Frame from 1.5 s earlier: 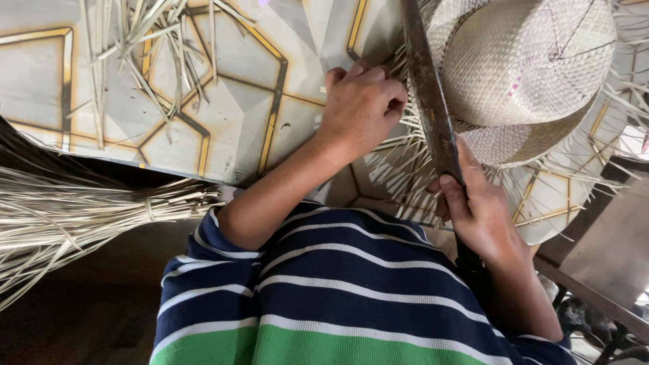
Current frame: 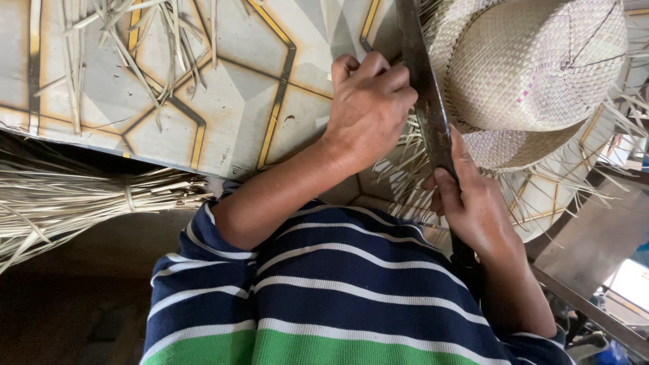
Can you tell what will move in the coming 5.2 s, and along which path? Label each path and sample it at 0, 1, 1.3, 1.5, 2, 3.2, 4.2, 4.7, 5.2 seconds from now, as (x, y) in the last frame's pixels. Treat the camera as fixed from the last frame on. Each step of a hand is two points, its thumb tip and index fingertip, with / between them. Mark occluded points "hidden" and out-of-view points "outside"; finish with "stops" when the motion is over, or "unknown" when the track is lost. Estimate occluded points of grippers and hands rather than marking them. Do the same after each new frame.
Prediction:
long dark machete: (431, 109) (481, 112) (441, 113) (436, 111) (431, 110) (440, 110) (422, 107) (413, 109) (432, 102)
left hand: (395, 96)/(398, 112) (345, 60)/(375, 59) (402, 100)/(403, 110) (407, 100)/(401, 110) (403, 102)/(404, 109) (401, 108)/(403, 109) (387, 103)/(391, 111) (379, 110)/(390, 116) (338, 105)/(344, 84)
right hand: (439, 175)/(450, 124) (473, 180)/(497, 134) (451, 186)/(458, 136) (446, 183)/(453, 135) (444, 184)/(452, 134) (448, 180)/(463, 131) (440, 178)/(445, 128) (434, 179)/(437, 126) (447, 175)/(454, 123)

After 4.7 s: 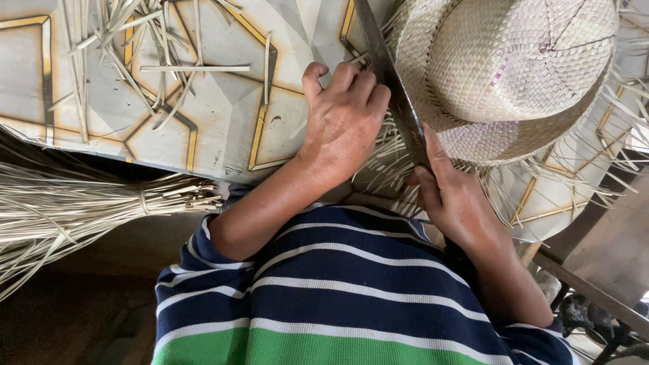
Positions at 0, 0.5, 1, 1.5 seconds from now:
long dark machete: (401, 103) (417, 96) (412, 99) (405, 101)
left hand: (363, 102)/(373, 108) (323, 97)/(326, 75) (374, 107)/(376, 105) (364, 93)/(369, 102)
right hand: (420, 174)/(425, 121) (432, 170)/(441, 117) (431, 173)/(438, 120) (427, 179)/(433, 125)

